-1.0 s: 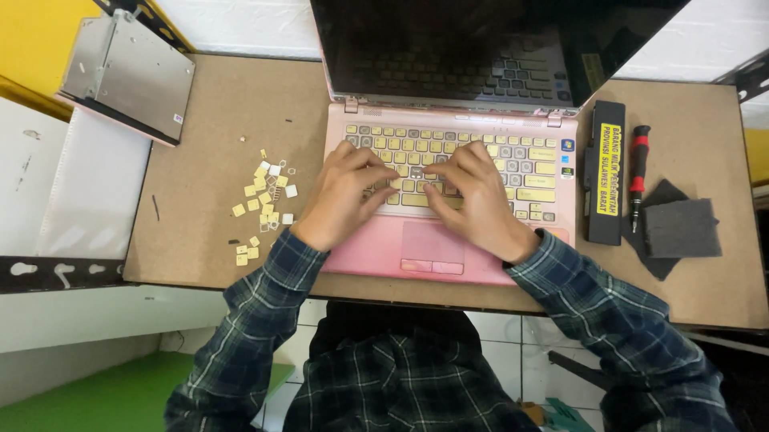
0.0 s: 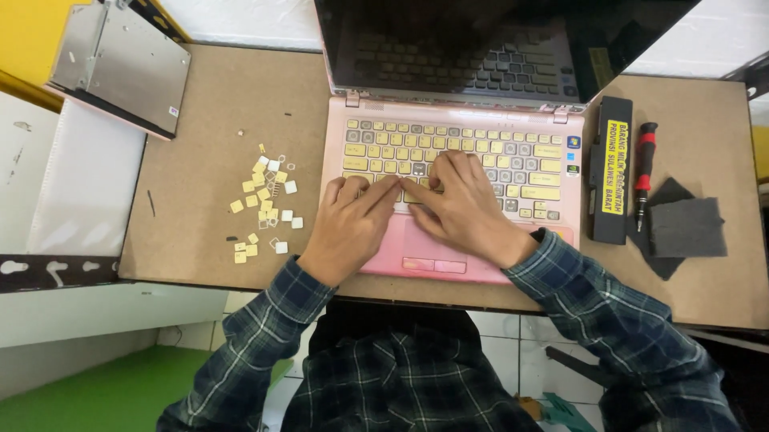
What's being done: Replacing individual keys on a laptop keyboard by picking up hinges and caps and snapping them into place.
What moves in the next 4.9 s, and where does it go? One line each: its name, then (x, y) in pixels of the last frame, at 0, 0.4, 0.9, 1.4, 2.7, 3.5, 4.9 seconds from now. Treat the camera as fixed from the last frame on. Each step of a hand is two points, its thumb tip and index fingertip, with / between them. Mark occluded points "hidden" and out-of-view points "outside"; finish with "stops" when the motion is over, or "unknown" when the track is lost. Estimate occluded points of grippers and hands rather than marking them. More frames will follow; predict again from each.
right hand: (412, 206)/(407, 187) (414, 196)/(407, 174) (401, 197)/(405, 171) (402, 199)/(408, 175) (405, 198)/(409, 173) (405, 196)/(409, 169) (402, 200)/(403, 190)

